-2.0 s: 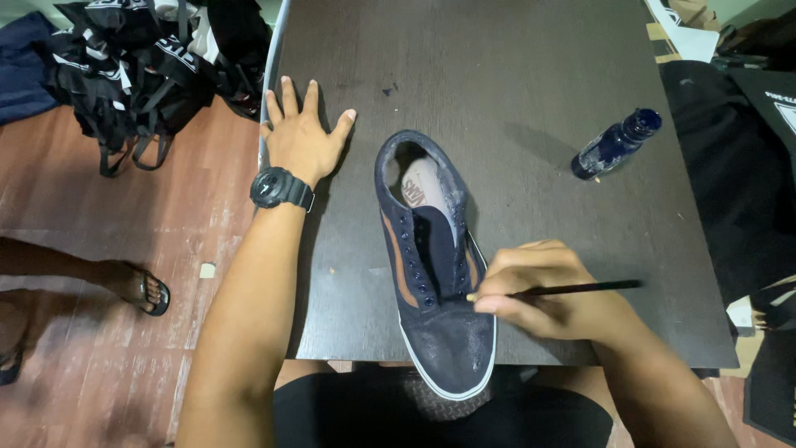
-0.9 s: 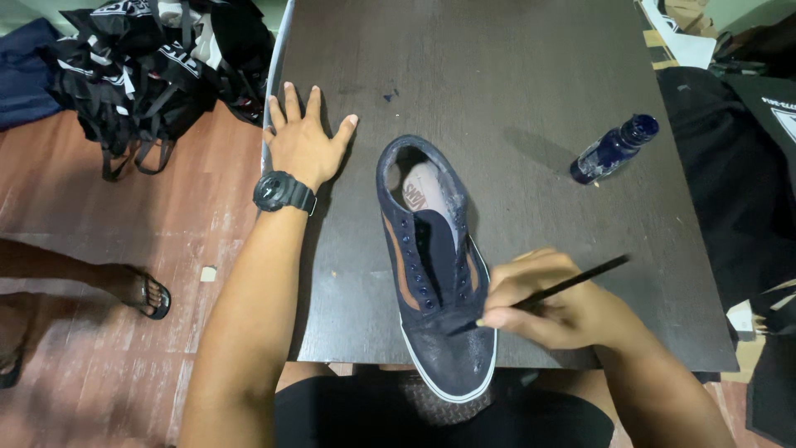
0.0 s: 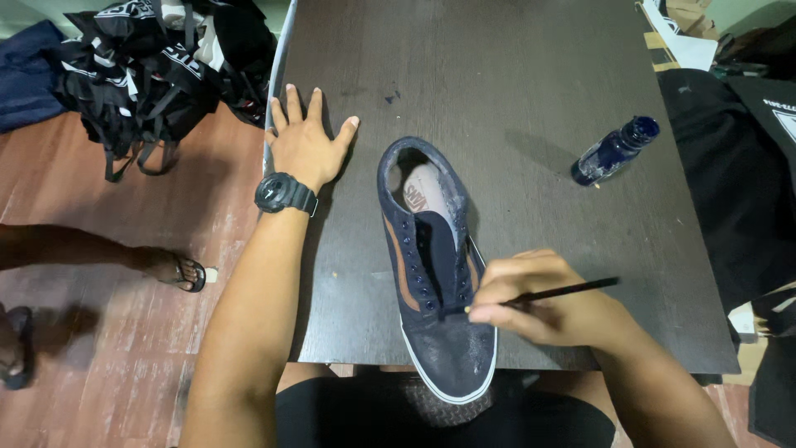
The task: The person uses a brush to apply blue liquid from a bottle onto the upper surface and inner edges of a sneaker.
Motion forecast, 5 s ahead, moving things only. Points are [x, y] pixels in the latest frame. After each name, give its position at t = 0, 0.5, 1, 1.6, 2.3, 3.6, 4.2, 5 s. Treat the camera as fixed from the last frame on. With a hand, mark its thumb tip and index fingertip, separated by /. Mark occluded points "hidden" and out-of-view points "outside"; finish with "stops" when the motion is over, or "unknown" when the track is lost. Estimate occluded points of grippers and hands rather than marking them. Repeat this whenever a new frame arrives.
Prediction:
thin black paintbrush: [530, 297] [536, 307] [525, 296] [566, 275] [565, 300] [498, 148] [516, 131] [504, 119]
left hand: [354, 121]/[317, 95] [354, 119]/[316, 91] [354, 118]/[316, 90] [355, 119]/[317, 95] [354, 118]/[317, 91] [340, 110]/[316, 97] stops
right hand: [474, 310]/[470, 321] [490, 342]/[486, 347] [472, 317]/[472, 320] [492, 279]/[487, 294] [491, 286]/[497, 286] [451, 193]/[452, 186] [458, 177]/[461, 180] [443, 142]/[442, 151]

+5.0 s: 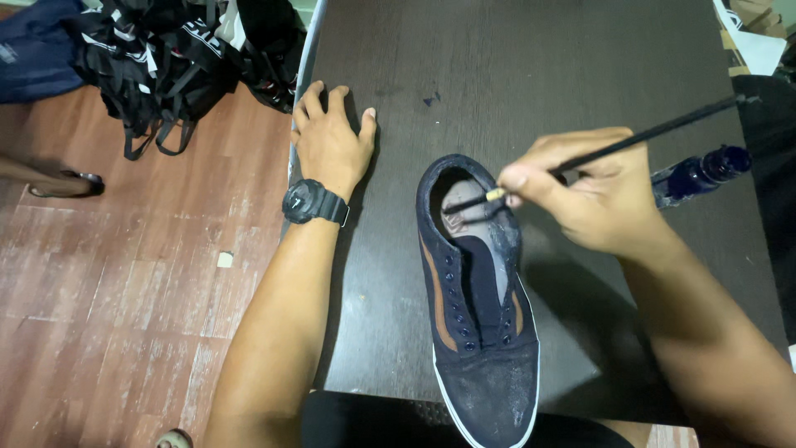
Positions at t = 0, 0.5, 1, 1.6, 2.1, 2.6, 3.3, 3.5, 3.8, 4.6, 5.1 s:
thin black paintbrush: [585, 159] [585, 156] [645, 271] [585, 355] [568, 345] [577, 350] [576, 365] [576, 363] [584, 351] [577, 365] [592, 341]
left hand: [370, 113]/[345, 91] [370, 113]/[344, 91] [374, 109]/[348, 87] [372, 108]/[346, 87] [371, 109]/[346, 85] [334, 98]/[313, 108] [334, 103]/[311, 123] [332, 100]/[307, 117] [334, 103]/[311, 121] [337, 104]/[309, 105] [344, 109]/[303, 91]
right hand: [505, 178]/[501, 188] [515, 175]/[514, 207] [565, 285]/[559, 304] [521, 380]/[520, 379] [504, 371]/[511, 370] [512, 373]/[519, 370] [520, 380]/[517, 375] [517, 381]/[514, 375] [525, 372]/[530, 380] [519, 395]/[526, 388] [524, 363]/[535, 363]

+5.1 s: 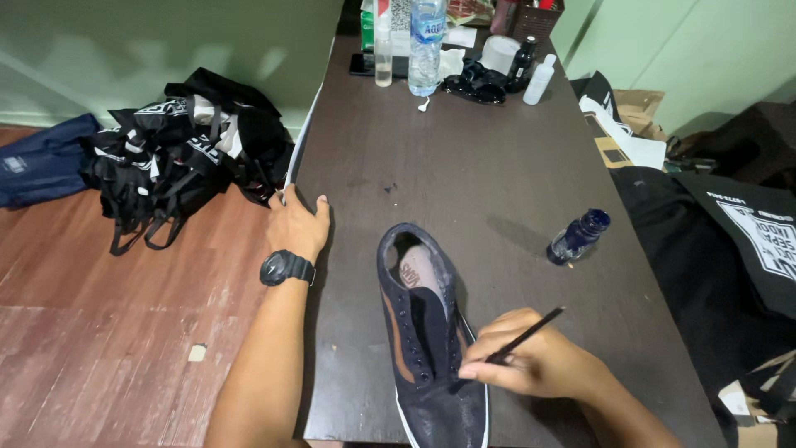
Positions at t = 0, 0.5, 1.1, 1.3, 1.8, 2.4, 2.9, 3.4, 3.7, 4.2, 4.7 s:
thin black paintbrush: [507, 350] [510, 367] [508, 365] [521, 357] [510, 362] [516, 371] [508, 367] [534, 359] [496, 341] [513, 324] [552, 326]
left hand: [321, 198]/[289, 187] [319, 196]/[296, 185] [309, 193]/[281, 186] [308, 193]/[296, 212] [311, 194]/[294, 198] [310, 192]/[286, 211] [309, 193]/[275, 175] [312, 199]/[294, 186] stops
right hand: [459, 374]/[469, 376] [463, 400]/[465, 399] [457, 393]/[466, 390] [465, 373]/[475, 375] [458, 379]/[472, 380] [460, 388]/[468, 388] [463, 389]/[468, 392] [467, 348]/[460, 355] [465, 333]/[448, 323] [469, 311]/[454, 302] [495, 322]/[479, 330]

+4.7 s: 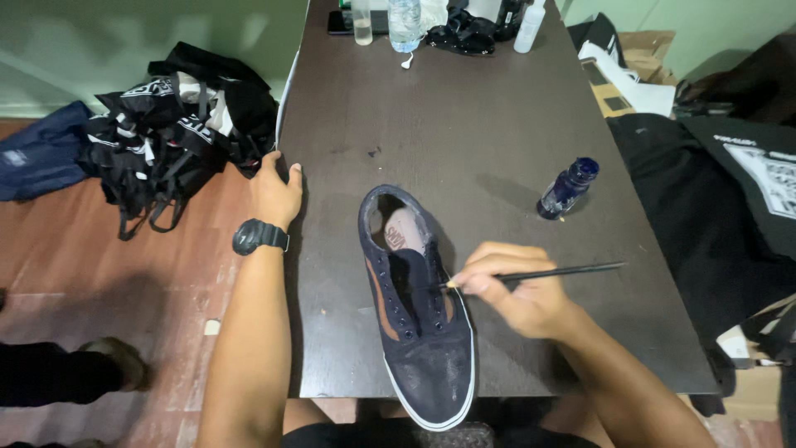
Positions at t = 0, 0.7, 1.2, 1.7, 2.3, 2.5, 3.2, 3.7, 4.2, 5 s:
thin black paintbrush: [525, 275] [548, 247] [524, 267] [553, 223] [480, 190] [484, 190] [514, 209] [508, 209] [512, 218] [503, 237]
right hand: [467, 274]/[454, 284] [493, 229]/[479, 241] [468, 270]/[464, 286] [500, 206]/[499, 221] [451, 212]/[457, 217] [461, 202]/[461, 204] [451, 243]/[458, 244] [447, 236]/[452, 237] [447, 246]/[455, 245] [446, 283]/[437, 280]

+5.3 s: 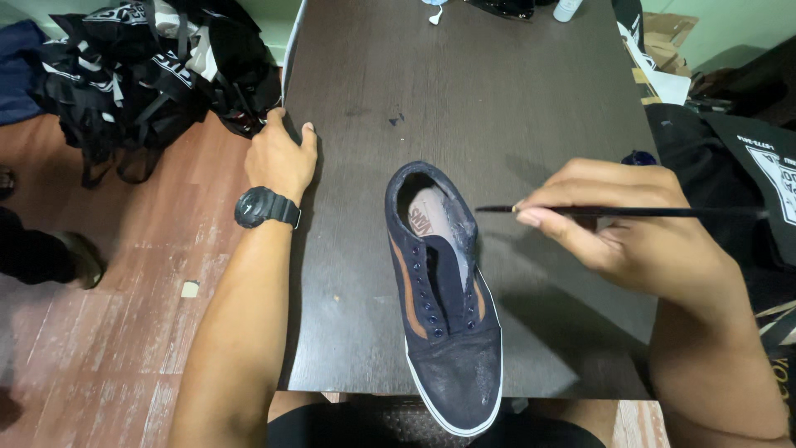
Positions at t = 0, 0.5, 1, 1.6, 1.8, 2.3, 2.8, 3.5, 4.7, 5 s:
navy sneaker with brown stripe: [444, 297] [444, 297] [444, 297] [444, 297] [444, 297] [444, 297] [444, 297] [446, 297] [412, 248] [410, 240]
thin black paintbrush: [617, 212] [560, 275] [558, 260] [577, 284] [547, 323] [560, 318] [568, 351] [591, 339] [665, 239] [584, 253]
left hand: [306, 126]/[281, 113] [306, 126]/[283, 114] [306, 125]/[283, 112] [307, 125]/[286, 119] [306, 125]/[285, 116] [305, 124]/[282, 114] [306, 125]/[285, 115] [396, 123]/[401, 150] [352, 328]/[228, 262] [342, 330]/[240, 257]
right hand: [525, 219]/[523, 217] [503, 315]/[494, 315] [495, 293]/[496, 285] [498, 338]/[484, 331] [505, 364]/[490, 356] [504, 346]/[499, 343] [507, 386]/[494, 367] [533, 366]/[523, 365] [626, 220]/[604, 215] [524, 242]/[516, 245]

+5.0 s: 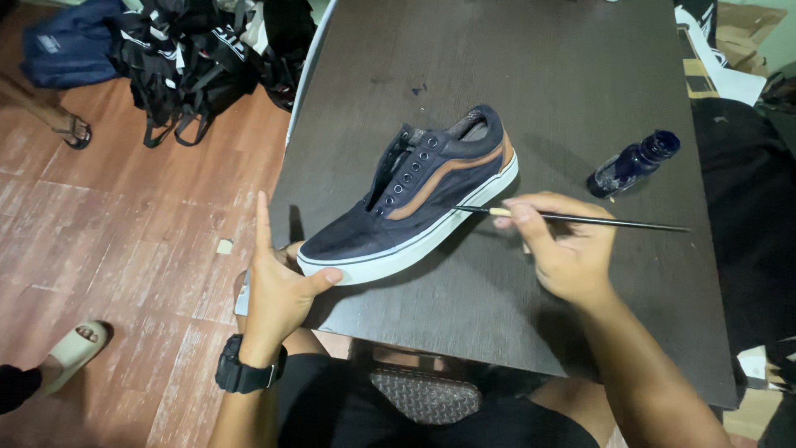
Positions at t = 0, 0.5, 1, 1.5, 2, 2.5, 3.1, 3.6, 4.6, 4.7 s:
navy sneaker with brown stripe: [414, 205] [402, 224] [402, 203] [405, 212] [419, 250] [430, 257] [430, 247] stops
thin black paintbrush: [570, 218] [616, 214] outside [698, 105] [726, 123] outside outside [663, 242] [661, 254] [631, 263]
left hand: [336, 277]/[252, 199] [317, 280]/[260, 178] [283, 215]/[249, 186] [315, 241]/[239, 196] [355, 299]/[262, 210] [357, 303]/[291, 217] [351, 280]/[302, 209] [346, 277]/[305, 213] [341, 270]/[310, 216] [340, 270]/[310, 215]
right hand: [511, 203]/[503, 206] [590, 181]/[576, 176] outside/[781, 143] [692, 103]/[691, 122] [725, 113]/[732, 128] outside outside [665, 234]/[664, 226] [589, 260]/[603, 261] [572, 269]/[585, 267]

